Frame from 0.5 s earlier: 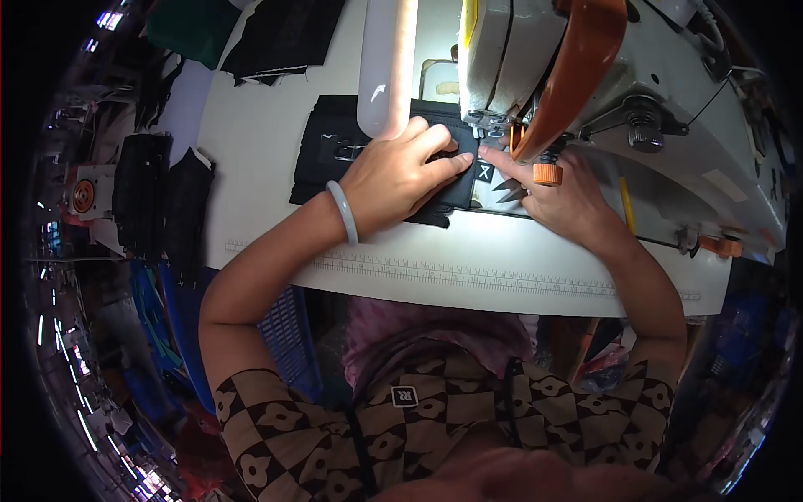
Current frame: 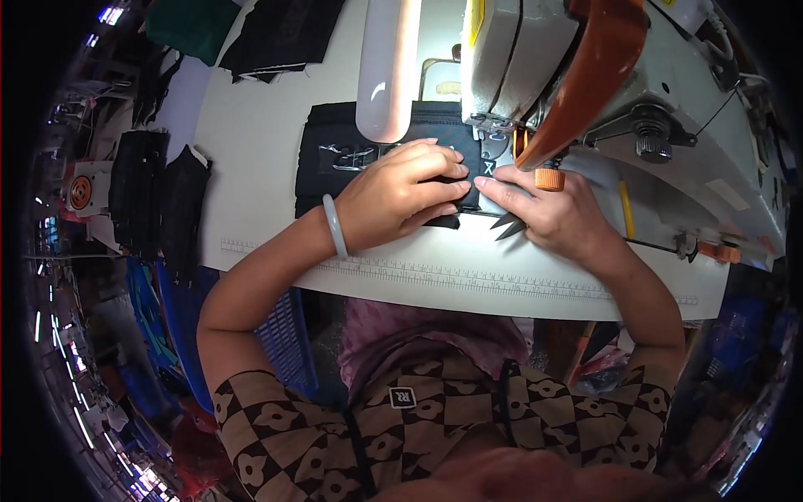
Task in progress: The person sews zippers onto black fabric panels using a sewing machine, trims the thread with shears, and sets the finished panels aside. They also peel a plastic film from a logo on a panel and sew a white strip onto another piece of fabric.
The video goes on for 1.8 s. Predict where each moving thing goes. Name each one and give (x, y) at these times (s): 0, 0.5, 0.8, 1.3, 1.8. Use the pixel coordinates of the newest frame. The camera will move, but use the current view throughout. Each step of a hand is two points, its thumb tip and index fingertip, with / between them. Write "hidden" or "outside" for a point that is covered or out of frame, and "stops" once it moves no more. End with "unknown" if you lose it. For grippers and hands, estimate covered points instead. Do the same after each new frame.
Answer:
black fabric panel with zipper and logo: (383, 163) (386, 121) (386, 109) (381, 110) (428, 219)
thread shears: (518, 223) (516, 197) (522, 190) (521, 189) (518, 204)
left hand: (449, 199)/(469, 182) (444, 162)/(464, 149) (443, 147)/(461, 132) (442, 148)/(457, 132) (457, 178)/(466, 156)
right hand: (520, 198)/(487, 181) (530, 181)/(490, 158) (532, 185)/(494, 146) (534, 182)/(493, 149) (536, 184)/(486, 163)

